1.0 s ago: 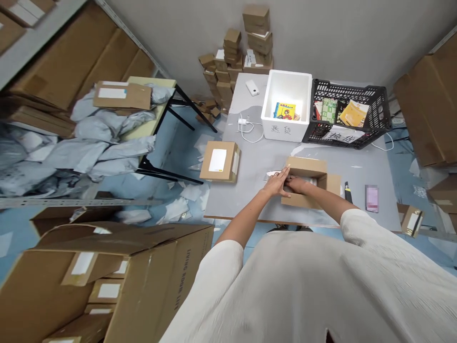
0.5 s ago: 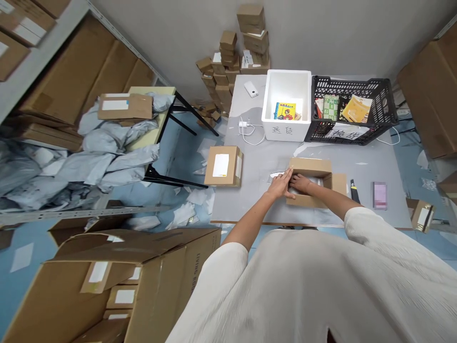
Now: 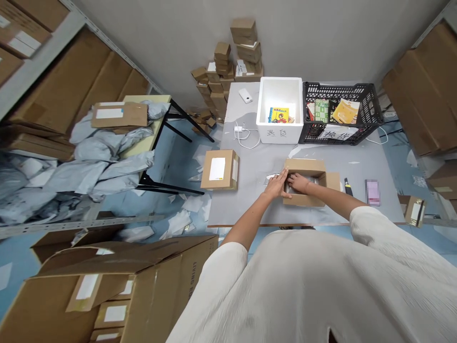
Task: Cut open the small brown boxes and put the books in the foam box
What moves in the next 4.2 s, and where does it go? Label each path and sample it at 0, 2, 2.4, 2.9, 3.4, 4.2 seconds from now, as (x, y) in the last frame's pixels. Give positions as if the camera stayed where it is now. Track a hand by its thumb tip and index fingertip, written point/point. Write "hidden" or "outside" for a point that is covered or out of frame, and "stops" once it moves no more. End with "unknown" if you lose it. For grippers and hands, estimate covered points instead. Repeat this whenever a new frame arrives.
open small brown cardboard box: hidden (298, 180) (299, 180) (302, 179) (290, 164) (273, 160)
translucent white wrapping bag: (311, 180) (345, 181) (344, 182) (348, 181) stops
right hand: (293, 187)/(291, 186) (345, 179)/(346, 185) (343, 190)/(342, 187) (321, 195)/(320, 194) (312, 179)/(310, 180) (309, 168)/(306, 161)

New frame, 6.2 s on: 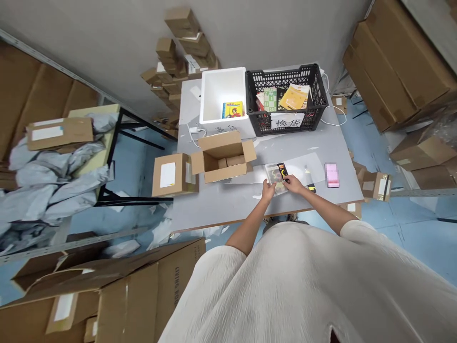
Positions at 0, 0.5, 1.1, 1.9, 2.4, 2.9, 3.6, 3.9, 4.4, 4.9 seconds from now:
black book with colorful 365 cover: (277, 178) (278, 178) (278, 179) (302, 175) (302, 176) (300, 176) (289, 178) (291, 178) (297, 173) (297, 175)
translucent white wrapping bag: (293, 172) (290, 173) (290, 174) (287, 176) (291, 171) (280, 177) (270, 182) (277, 179) (277, 179) (271, 183)
right hand: (283, 183)/(281, 181) (286, 183)/(287, 177) (285, 183)/(286, 181) (311, 180)/(311, 177) (311, 181)/(310, 179) (308, 180)/(307, 178) (297, 182)/(296, 181) (299, 182)/(297, 182) (305, 179)/(304, 178) (276, 184)/(271, 177)

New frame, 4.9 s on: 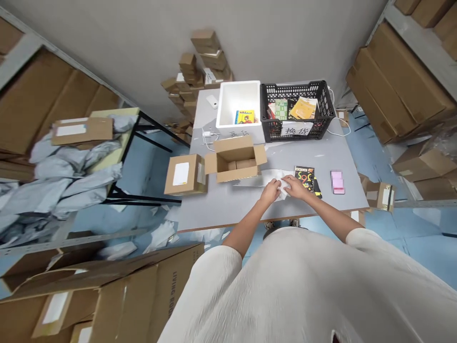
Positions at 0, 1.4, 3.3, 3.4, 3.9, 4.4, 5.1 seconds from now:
black book with colorful 365 cover: (304, 179) (304, 179) (297, 184) (297, 186) (293, 187) (288, 188) (288, 189)
translucent white wrapping bag: (279, 186) (243, 161) stops
left hand: (277, 190)/(281, 187) (232, 162)/(234, 159) (292, 183)/(296, 177) (292, 183)/(296, 177) (285, 186)/(284, 189) (283, 198)/(283, 193) (286, 204)/(287, 196)
right hand: (284, 187)/(279, 180) (250, 171)/(246, 163) (302, 182)/(299, 178) (301, 182)/(297, 179) (300, 185)/(298, 177) unknown

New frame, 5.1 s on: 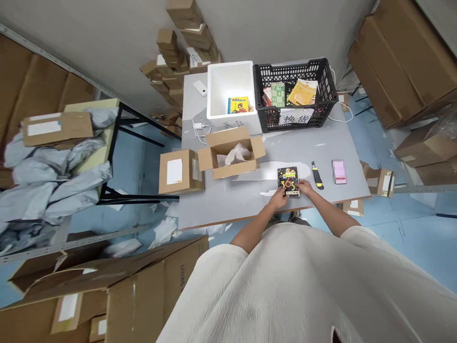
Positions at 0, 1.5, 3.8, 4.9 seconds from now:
black book with colorful 365 cover: (288, 181) (279, 185) (287, 184) (290, 144)
left hand: (288, 197)/(288, 188) (277, 194)/(272, 188) unknown
right hand: (296, 185)/(297, 185) (287, 188)/(288, 189) (298, 192)/(297, 190) (298, 158)/(299, 153)

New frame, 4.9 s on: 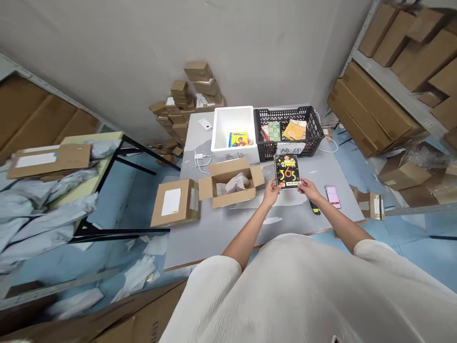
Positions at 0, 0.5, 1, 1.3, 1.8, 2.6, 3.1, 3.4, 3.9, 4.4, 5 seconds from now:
open small brown cardboard box: (231, 184) (231, 184) (231, 184) (233, 187) (234, 187) (233, 188) (245, 179) (273, 173) (342, 182) (376, 205) (376, 205)
black book with colorful 365 cover: (287, 171) (253, 160) (240, 137) stops
left hand: (282, 185)/(277, 178) (247, 176)/(242, 168) (227, 166)/(225, 157) (222, 175)/(221, 168) (212, 187)/(200, 184) (221, 195)/(215, 189) (232, 190)/(227, 184) (258, 186)/(254, 178) (322, 191)/(322, 179) (348, 194)/(355, 182) (322, 193)/(323, 184)
right hand: (296, 185)/(296, 180) (260, 170)/(261, 167) (245, 159)/(248, 154) (256, 166)/(255, 163) (264, 170)/(262, 173) (252, 189)/(254, 185) (266, 185)/(266, 178) (292, 183)/(293, 175) (357, 202)/(361, 193) (384, 220)/(387, 213) (357, 212)/(354, 207)

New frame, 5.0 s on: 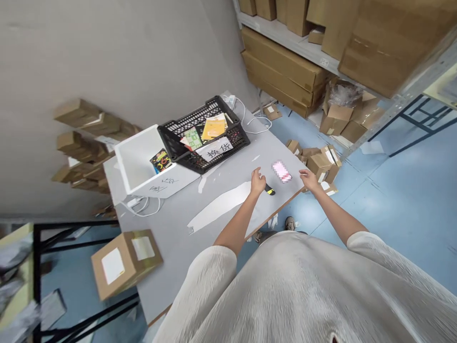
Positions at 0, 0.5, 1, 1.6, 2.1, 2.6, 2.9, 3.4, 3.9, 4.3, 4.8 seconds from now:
sealed small brown box with white label: (124, 263) (124, 263) (124, 263) (124, 263) (128, 262) (137, 261) (143, 260) (189, 225) (220, 205) (226, 203) (224, 204)
left hand: (263, 176)/(261, 167) (236, 197)/(232, 187) (184, 247)/(178, 237) (138, 298)/(131, 289) (121, 296)/(110, 291) (132, 286)/(127, 284) (136, 286)/(131, 283) (180, 252)/(177, 246) (212, 228)/(209, 222) (216, 226)/(209, 221) (221, 225)/(209, 227)
right hand: (300, 175)/(298, 172) (269, 183)/(266, 180) (217, 219)/(214, 216) (169, 260)/(167, 258) (154, 262)/(152, 261) (149, 267)/(149, 262) (154, 267)/(155, 263) (197, 243)/(199, 236) (227, 219)/(230, 216) (235, 202)/(235, 195) (225, 193)/(223, 184)

